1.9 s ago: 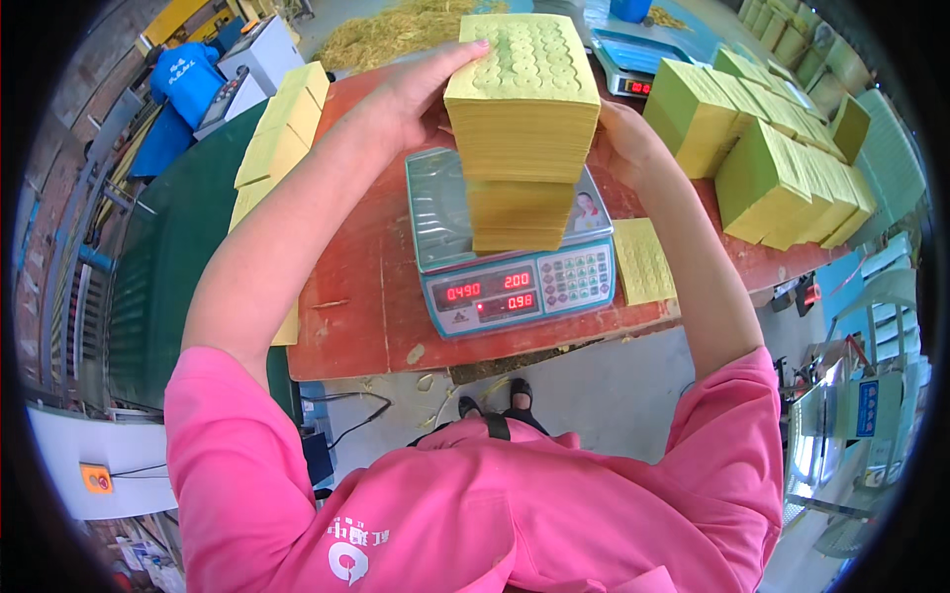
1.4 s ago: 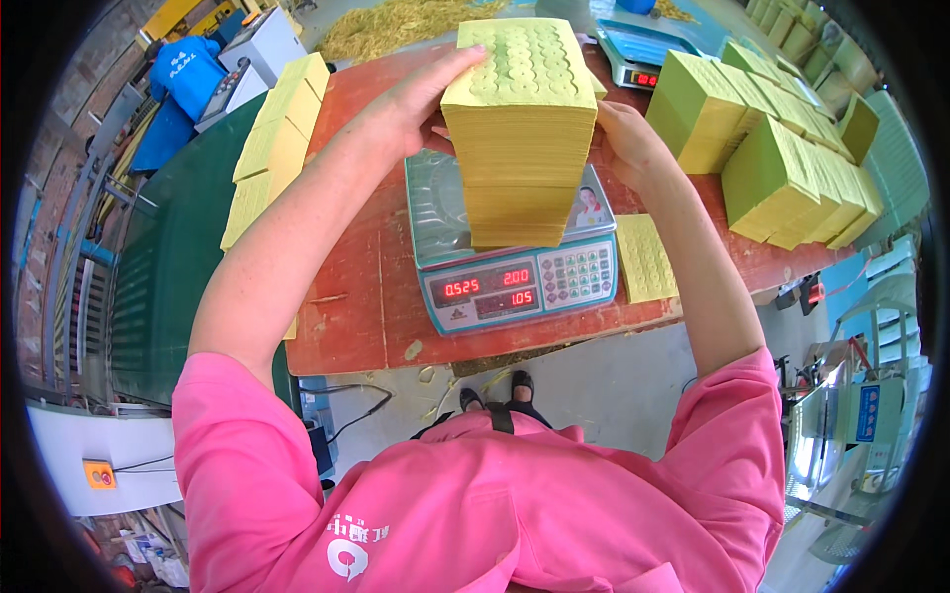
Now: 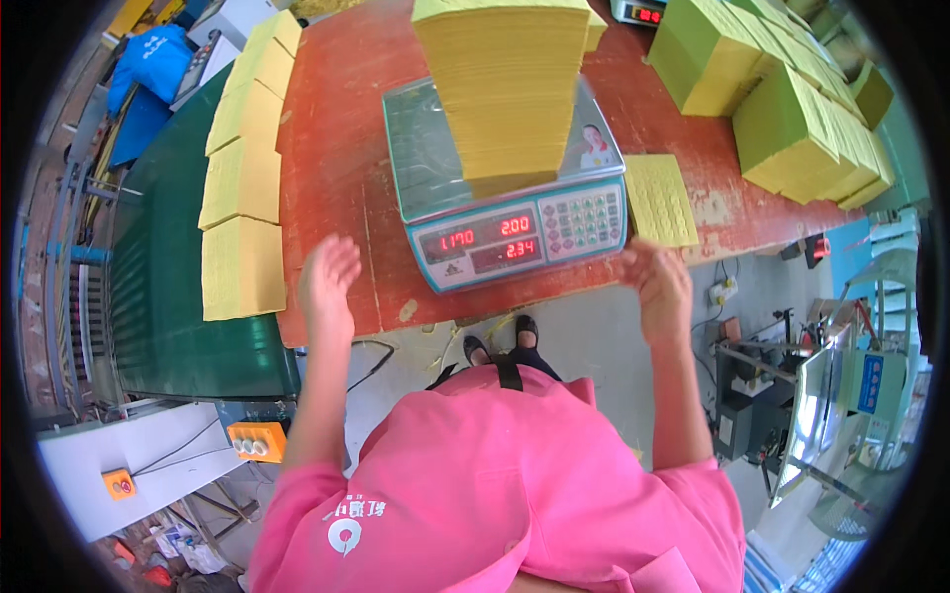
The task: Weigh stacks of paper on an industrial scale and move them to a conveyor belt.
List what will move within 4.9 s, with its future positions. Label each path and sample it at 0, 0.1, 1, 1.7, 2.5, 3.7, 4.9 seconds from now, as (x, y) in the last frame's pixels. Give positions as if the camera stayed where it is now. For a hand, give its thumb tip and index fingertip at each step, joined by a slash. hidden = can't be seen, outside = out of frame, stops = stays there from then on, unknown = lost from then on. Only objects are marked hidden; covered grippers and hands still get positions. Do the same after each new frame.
yellow paper stack: (502, 52) (502, 52) (502, 52) (502, 52) (502, 52) (502, 52) (588, 56)
yellow paper stack: (509, 145) (509, 145) (509, 145) (509, 145) (509, 145) (509, 145) (628, 148)
few thin yellow paper sheets: hidden hidden hidden outside (666, 242) hidden hidden
left hand: (318, 249)/(334, 238) (334, 292)/(349, 282) (334, 268)/(347, 247) (469, 21)/(477, 1) (641, 331)/(652, 313) (315, 168)/(339, 151) (505, 10)/(536, 29)
right hand: (660, 253)/(637, 240) (636, 304)/(617, 293) (587, 303)/(569, 297) (631, 289)/(616, 287) (683, 242)/(669, 213) (663, 141)/(666, 114) (643, 177)/(614, 169)

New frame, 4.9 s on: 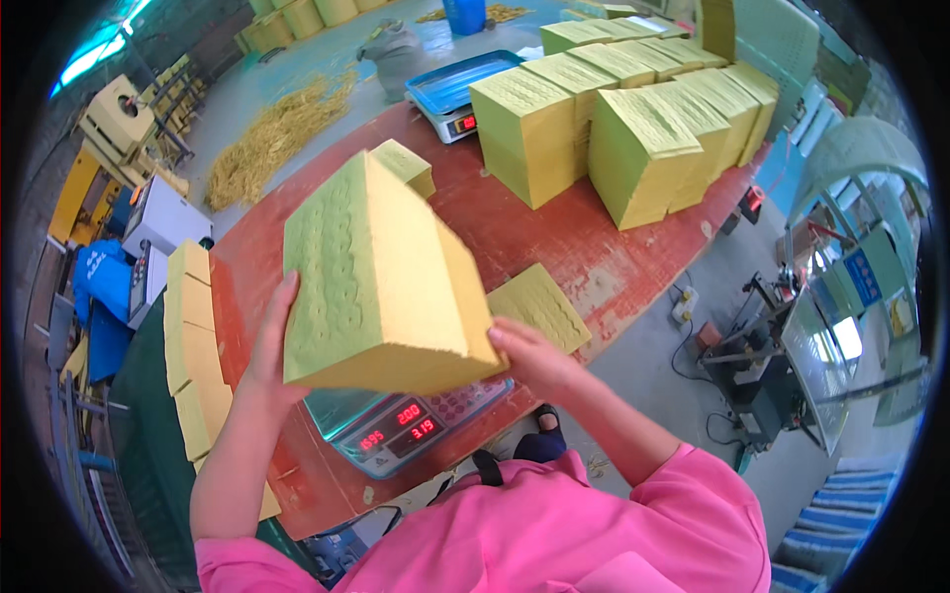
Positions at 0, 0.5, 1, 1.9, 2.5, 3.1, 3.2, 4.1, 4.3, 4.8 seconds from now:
yellow paper stack: (364, 282) (431, 166) (460, 138) (465, 149) stops
yellow paper stack: (460, 311) (485, 219) (495, 206) (483, 210) stops
yellow paper stack: (264, 497) (264, 497) (264, 497) (254, 517) (306, 470) (339, 309) (333, 330) stops
yellow paper stack: (203, 415) (203, 415) (203, 415) (203, 415) (203, 415) (203, 415) (203, 415) (245, 424) (301, 484) (329, 508)
left hand: (288, 278)/(329, 263) (402, 156)/(422, 169) (465, 136)/(465, 150) (261, 503)/(274, 506) (267, 481)/(268, 445) (358, 336)/(365, 319) (369, 381)/(374, 365) (237, 436)/(242, 416) (301, 469)/(305, 432) (348, 539)/(364, 526)
right hand: (488, 327)/(470, 322) (508, 197)/(487, 206) (544, 243)/(534, 235) (370, 533)/(367, 531) (417, 488)/(391, 428) (361, 338)/(323, 271) (373, 357)/(328, 303) (328, 498)/(280, 473) (294, 483)/(256, 454) (323, 497)/(304, 468)

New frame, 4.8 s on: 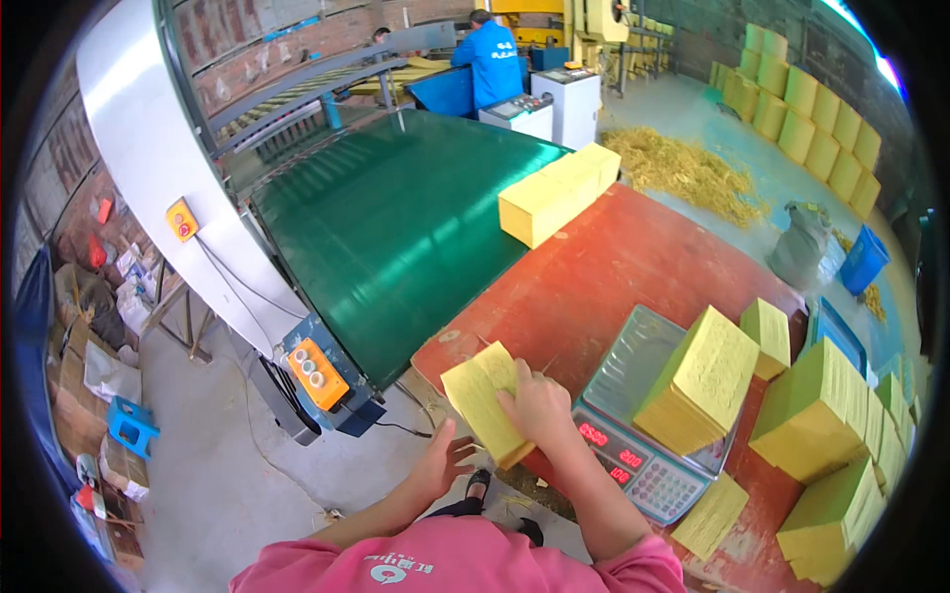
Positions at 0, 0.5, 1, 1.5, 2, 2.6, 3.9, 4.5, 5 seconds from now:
yellow paper stack: (490, 403) (474, 417) (574, 400) (758, 348) (741, 347) (743, 349) (768, 355) stops
left hand: (450, 422)/(454, 428) (448, 430)/(460, 408) (470, 369)/(498, 356) (745, 260)/(743, 276) (744, 284)/(731, 299) (705, 296)/(709, 305) (515, 388)/(524, 391) (548, 407)/(557, 410) (733, 357)/(761, 326)
right hand: (501, 396)/(522, 369) (471, 415)/(499, 393) (619, 426)/(619, 402) (796, 354)/(779, 343) (759, 361)/(743, 358) (776, 372)/(762, 356) (636, 548)/(630, 534) (625, 538)/(621, 525) (625, 536)/(620, 526)

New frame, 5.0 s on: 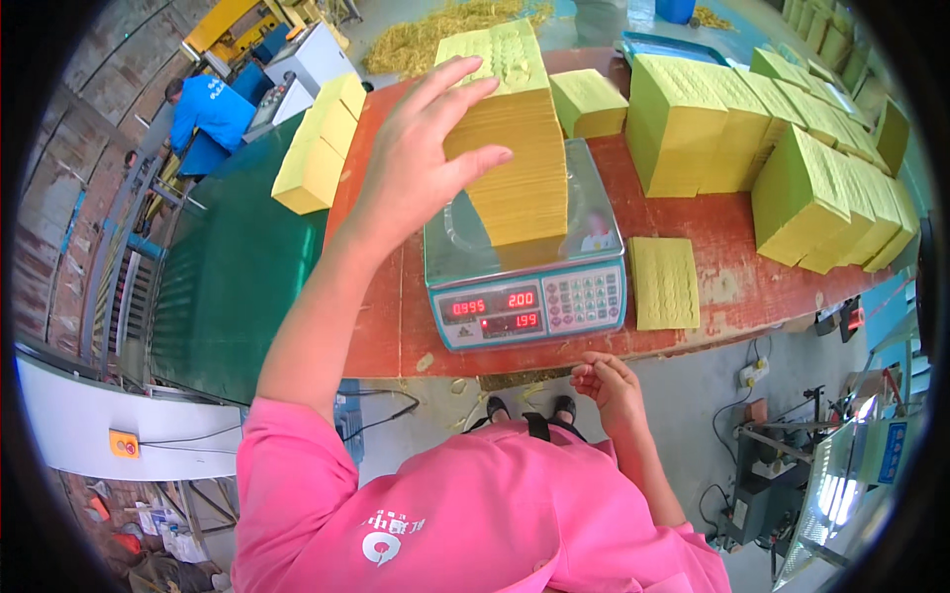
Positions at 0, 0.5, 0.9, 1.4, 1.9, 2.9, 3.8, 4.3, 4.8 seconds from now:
yellow paper stack: (522, 208) (522, 208) (522, 208) (522, 208) (522, 208) (522, 208) (531, 202) (564, 249) (582, 240)
yellow paper stack: (502, 104) (502, 104) (502, 104) (502, 104) (502, 104) (502, 104) (521, 106) (521, 174) (564, 168)
thin bundle of yellow paper sheets: (497, 59) (500, 59) (494, 53) (495, 55) (693, 238) (670, 279) stops
left hand: (487, 143)/(487, 92) (487, 112)/(492, 68) (481, 89)/(490, 62) (473, 78)/(482, 54) (378, 282)/(368, 245) (395, 314)/(386, 287) (449, 71)/(473, 90) (445, 149)/(468, 166) (450, 145)/(484, 156)
right hand: (599, 364)/(587, 357) (595, 367)/(582, 361) (590, 351)/(575, 343) (507, 24)/(505, 37) (728, 272)/(724, 243) (698, 299)/(694, 275) (581, 124)/(562, 128) (587, 249)/(594, 219) (594, 272)/(570, 267)

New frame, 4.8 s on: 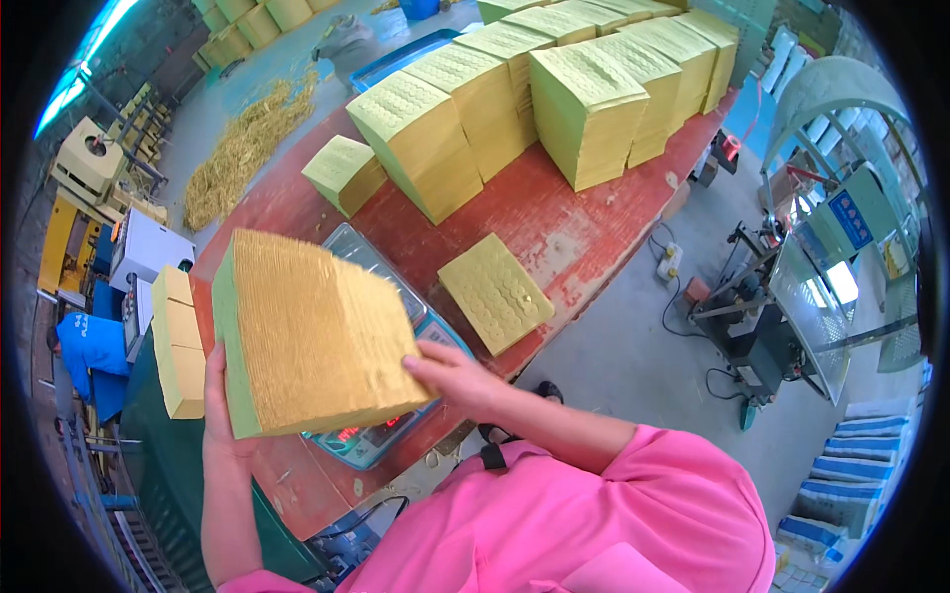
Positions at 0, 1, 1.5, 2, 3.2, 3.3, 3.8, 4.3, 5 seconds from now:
yellow paper stack: (371, 341) (548, 209) (577, 202) (580, 210) (540, 187) stops
yellow paper stack: (279, 334) (528, 134) (556, 134) (551, 139) (526, 135) stops
yellow paper stack: (183, 380) (183, 380) (183, 380) (183, 380) (188, 390) (193, 386) (249, 412) (357, 531) (285, 310)
left hand: (223, 345)/(256, 327) (506, 148)/(501, 169) (546, 153)/(534, 169) (537, 155)/(520, 169) (165, 398)/(172, 401) (167, 388)/(174, 388) (228, 422)/(233, 409) (337, 552)/(332, 534) (257, 372)/(254, 351)
right hand: (404, 355)/(391, 357) (608, 205)/(605, 191) (625, 173)/(623, 161) (597, 215)/(599, 195) (360, 508)/(344, 498) (362, 503)/(347, 495) (360, 507)/(347, 499) (387, 526)/(371, 512) (322, 313)/(306, 283)

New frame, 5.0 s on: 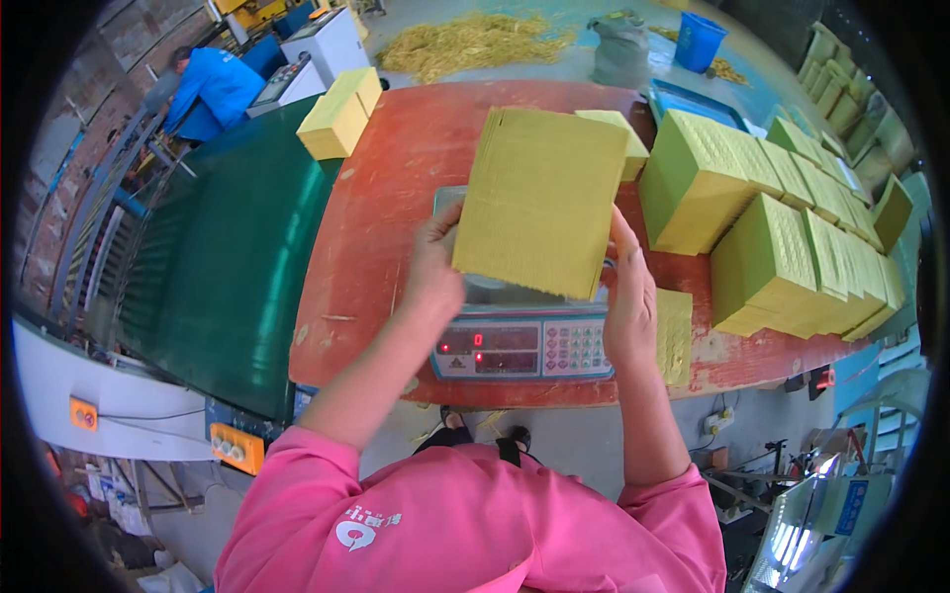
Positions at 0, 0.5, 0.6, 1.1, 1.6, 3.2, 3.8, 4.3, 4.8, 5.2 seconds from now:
yellow paper stack: (539, 203) (508, 211) (503, 210) (514, 212) (514, 212) (514, 212) (514, 212) (514, 212) (527, 239) (531, 228)
yellow paper stack: (332, 126) (332, 126) (332, 126) (344, 127) (387, 184) (361, 287) (507, 142) (509, 144) (532, 135) (534, 180)
left hand: (477, 224)/(491, 206) (465, 296)/(488, 294) (403, 260)/(423, 254) (326, 117)/(330, 120) (363, 181)/(386, 169) (272, 311)/(312, 297) (463, 103)/(482, 127) (452, 124)/(469, 138) (470, 159)/(498, 162) (345, 306)/(320, 279)
right hand: (618, 245)/(604, 208) (529, 223)/(526, 200) (521, 238)/(518, 205) (361, 274)/(364, 268) (366, 274)/(360, 242) (454, 293)/(440, 273) (574, 154)/(558, 162) (584, 164)/(572, 161) (573, 153)/(555, 159) (620, 393)/(602, 389)

